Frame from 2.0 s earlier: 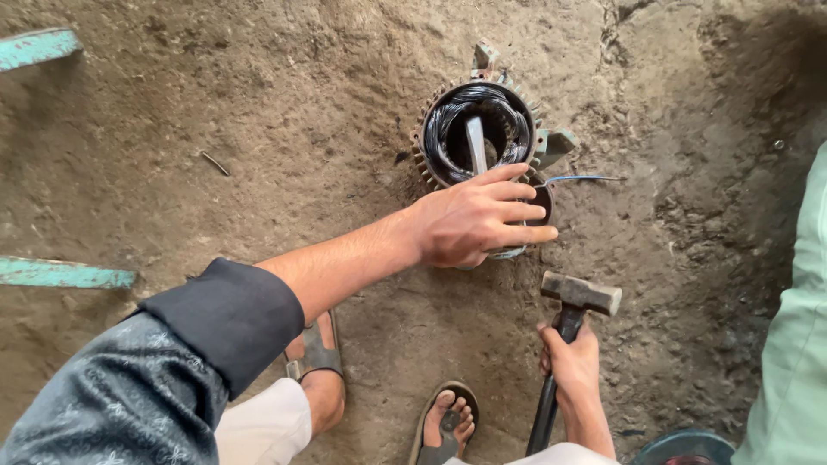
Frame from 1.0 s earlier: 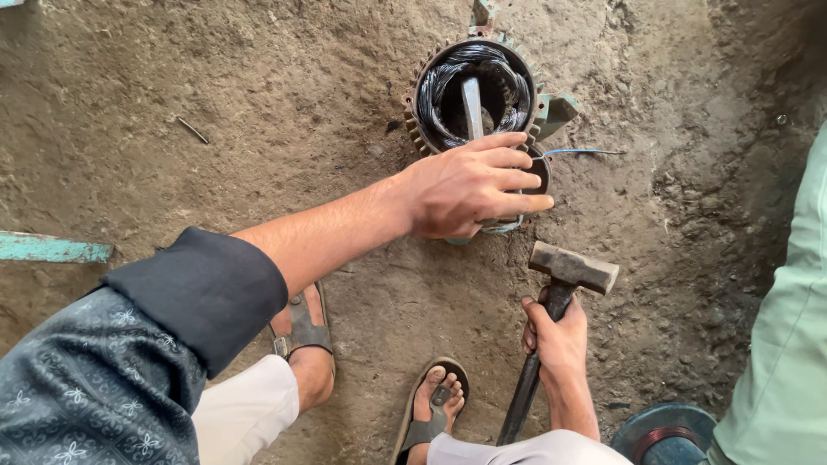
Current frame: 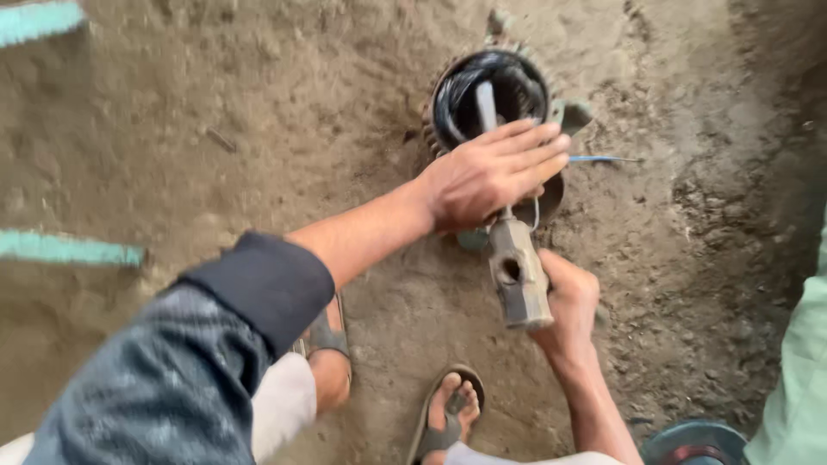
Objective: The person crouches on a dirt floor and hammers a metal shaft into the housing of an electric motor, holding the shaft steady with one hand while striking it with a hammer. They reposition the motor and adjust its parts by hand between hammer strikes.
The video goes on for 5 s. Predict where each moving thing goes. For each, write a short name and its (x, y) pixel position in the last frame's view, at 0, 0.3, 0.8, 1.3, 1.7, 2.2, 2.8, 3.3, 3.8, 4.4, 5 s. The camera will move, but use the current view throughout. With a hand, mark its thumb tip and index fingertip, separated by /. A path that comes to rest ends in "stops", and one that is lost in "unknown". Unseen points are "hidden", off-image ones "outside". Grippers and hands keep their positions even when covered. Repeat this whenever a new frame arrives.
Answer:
sledge hammer with black handle: (523, 282) (543, 329) (541, 319) (535, 310) (529, 301) (524, 303) (531, 307) (509, 280) (536, 312) (528, 301) (522, 277)
steel chisel shaft: (491, 132) (496, 144) (489, 140) (488, 137) (487, 140) (487, 139) (485, 132) (477, 119) (472, 131) (473, 125) (468, 111)
left hand: (534, 184)/(565, 152) (527, 201)/(566, 181) (515, 200)/(560, 178) (529, 214)/(563, 181) (524, 217)/(556, 188) (523, 215)/(549, 188) (526, 215)/(547, 175) (533, 196)/(544, 161) (527, 199)/(542, 171) (526, 198)/(543, 168) (531, 181)/(543, 142)
right hand: (519, 275)/(530, 276) (530, 320)/(529, 313) (515, 310)/(526, 316) (510, 300)/(520, 305) (504, 296)/(517, 301) (502, 300)/(511, 302) (510, 297)/(520, 300) (501, 274)/(515, 276) (511, 293)/(523, 306) (504, 283)/(517, 294) (505, 261)/(515, 268)

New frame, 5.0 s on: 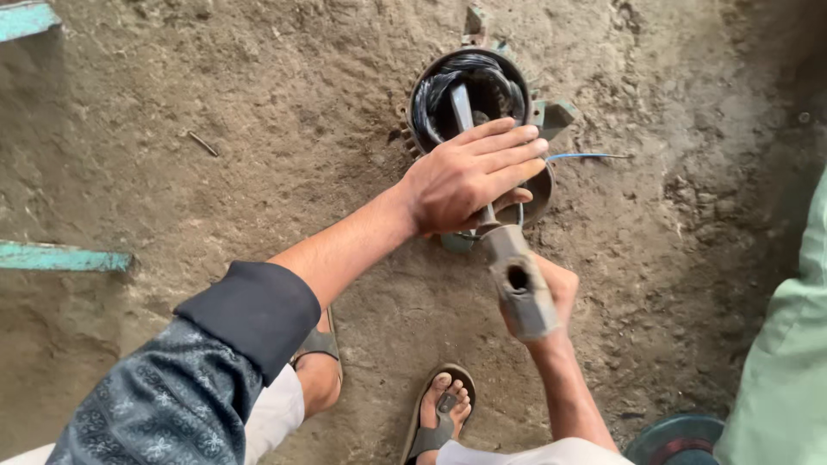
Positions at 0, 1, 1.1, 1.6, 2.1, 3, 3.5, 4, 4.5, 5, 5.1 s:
sledge hammer with black handle: (522, 287) (516, 289) (513, 289) (602, 318) (628, 245) (520, 258) (538, 232) (571, 232) (578, 218) (587, 215) (594, 219)
steel chisel shaft: (468, 130) (471, 132) (469, 129) (472, 126) (473, 121) (465, 107) (470, 103) (475, 100) (474, 98) (476, 98) (469, 92)
left hand: (529, 198)/(541, 160) (532, 207)/(545, 168) (534, 206)/(545, 167) (536, 194)/(549, 157) (534, 171)/(552, 134) (528, 165)/(548, 133) (550, 149)/(559, 115) (553, 148)/(564, 114) (553, 140)/(563, 108) (556, 135)/(568, 105) (545, 143)/(567, 112)
right hand: (505, 271)/(516, 277) (501, 275)/(506, 270) (499, 277)/(506, 271) (548, 284)/(562, 293) (579, 230)/(589, 230) (505, 240)/(517, 244) (527, 208)/(528, 215) (553, 241)/(555, 230) (561, 229)/(571, 209) (579, 234)/(583, 210) (567, 234)/(580, 212)

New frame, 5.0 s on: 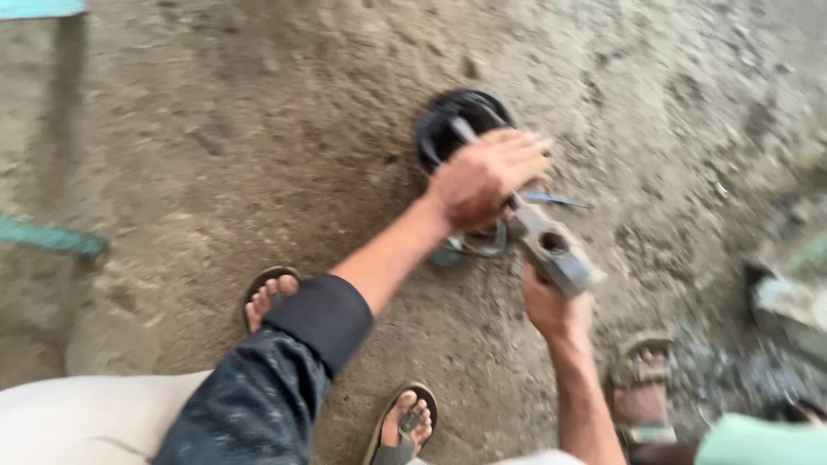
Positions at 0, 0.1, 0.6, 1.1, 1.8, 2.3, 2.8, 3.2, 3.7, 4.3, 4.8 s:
sledge hammer with black handle: (553, 251) (559, 255) (521, 251) (570, 296) (561, 244) (558, 244) (632, 324) (550, 269) (647, 295) (639, 328) (645, 315)
left hand: (534, 180)/(546, 157) (525, 185)/(544, 162) (535, 173)/(553, 143) (529, 183)/(550, 141) (540, 164)/(553, 125) (542, 165)/(556, 130) (527, 167)/(547, 127) (542, 168)/(548, 124) (526, 162)/(553, 117) (518, 160)/(550, 121) (507, 155)/(545, 115)
right hand: (546, 266)/(550, 246) (536, 265)/(548, 247) (502, 258)/(511, 247) (544, 261)/(548, 258) (538, 245)/(548, 234) (537, 245)/(548, 230) (604, 279)/(599, 277) (522, 249)/(524, 265) (614, 265)/(612, 280) (660, 298)/(631, 320) (666, 272)/(640, 300)

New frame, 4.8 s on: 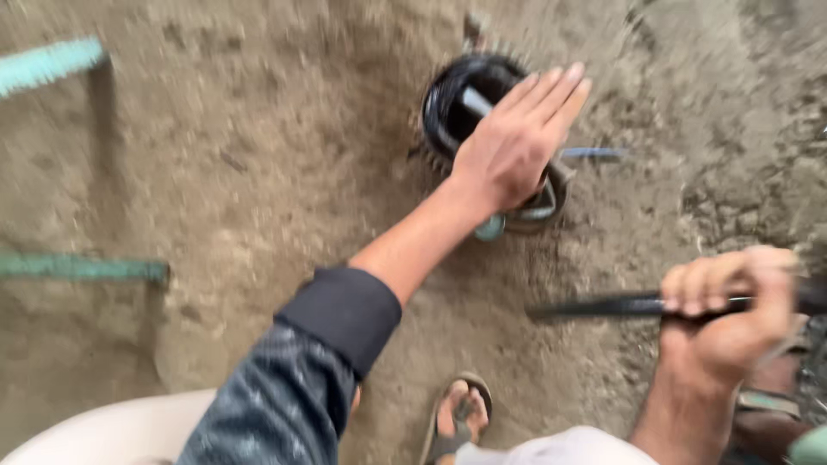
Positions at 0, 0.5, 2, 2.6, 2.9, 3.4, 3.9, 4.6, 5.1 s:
sledge hammer with black handle: (717, 304) (626, 252) (682, 331) (722, 384) (541, 288) (548, 280) (539, 281) (688, 343) (685, 330)
steel chisel shaft: (486, 111) (487, 107) (475, 107) (471, 107) (469, 106) (469, 109) (469, 108) (471, 103) (467, 100)
left hand: (539, 131)/(580, 79) (540, 129)/(581, 71) (530, 144)/(584, 79) (533, 147)/(584, 82) (533, 141)/(584, 80) (533, 135)/(586, 75) (532, 143)/(591, 71) (536, 140)/(589, 73) (531, 137)/(588, 67)
right hand: (743, 252)/(711, 286) (612, 219)/(614, 229) (649, 291)/(653, 307) (700, 324)/(703, 347) (512, 275)/(527, 281) (517, 274)/(533, 283) (503, 272)/(521, 274) (628, 288)/(637, 310) (636, 287)/(637, 307)

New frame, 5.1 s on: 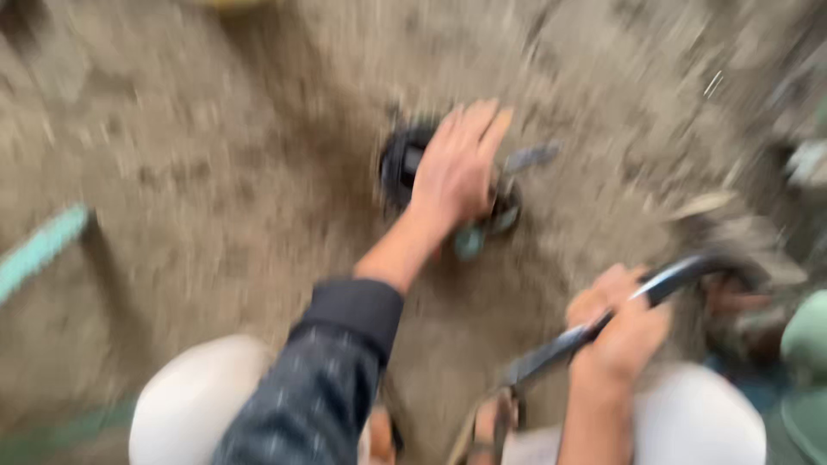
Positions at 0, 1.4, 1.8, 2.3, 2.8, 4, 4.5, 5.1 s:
sledge hammer with black handle: (646, 294) (522, 310) (511, 307) (511, 305) (508, 306) (523, 310) (481, 314) (497, 302)
steel chisel shaft: (419, 161) (439, 152) (470, 181) (419, 188) (421, 186) (422, 173) stops
left hand: (480, 173)/(504, 111) (515, 148)/(507, 113) (516, 239)/(546, 227) (449, 251)/(469, 245) (455, 246)/(498, 239) (476, 239)/(493, 211) (480, 229)/(493, 206) (485, 229)/(488, 207)
right hand: (600, 272)/(606, 287) (506, 295)/(513, 304) (492, 294)/(501, 299) (491, 297)/(499, 301) (495, 289)/(499, 300) (513, 295)/(513, 300) (468, 291)/(467, 303) (512, 293)/(504, 302)

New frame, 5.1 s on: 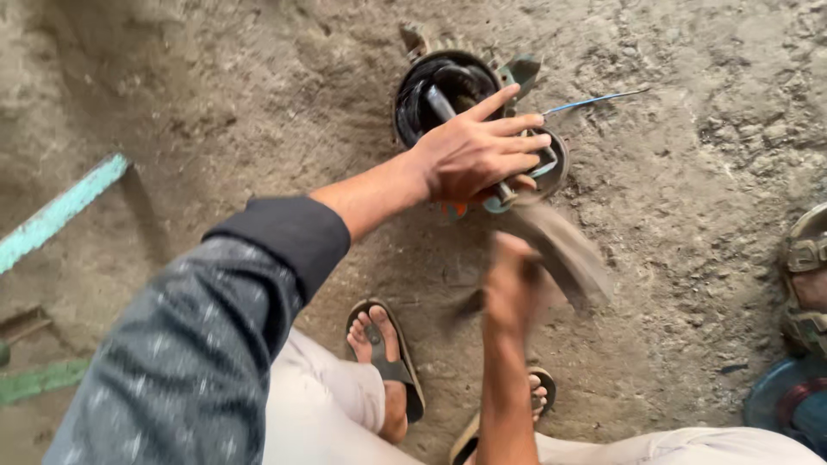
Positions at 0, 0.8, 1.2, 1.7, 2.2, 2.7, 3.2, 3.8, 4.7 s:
sledge hammer with black handle: (530, 269) (645, 322) (582, 281) (610, 281) (598, 274) (568, 283) (516, 288) (607, 295) (536, 252)
steel chisel shaft: (451, 118) (451, 115) (452, 113) (451, 111) (452, 108) (445, 118) (443, 105) (441, 93) (506, 137)
left hand: (522, 186)/(527, 160) (519, 180)/(527, 156) (521, 179)/(526, 159) (510, 166)/(533, 158) (510, 166)/(531, 154) (508, 194)/(524, 169) (515, 171)/(540, 145) (481, 134)/(540, 117) (503, 135)/(554, 90)
right hand: (548, 259)/(538, 269) (603, 280)/(594, 288) (559, 258)/(557, 277) (588, 249)/(589, 267) (576, 237)/(575, 266) (554, 248)/(559, 272) (505, 258)/(505, 274) (555, 261)/(549, 278) (503, 244)/(512, 271)

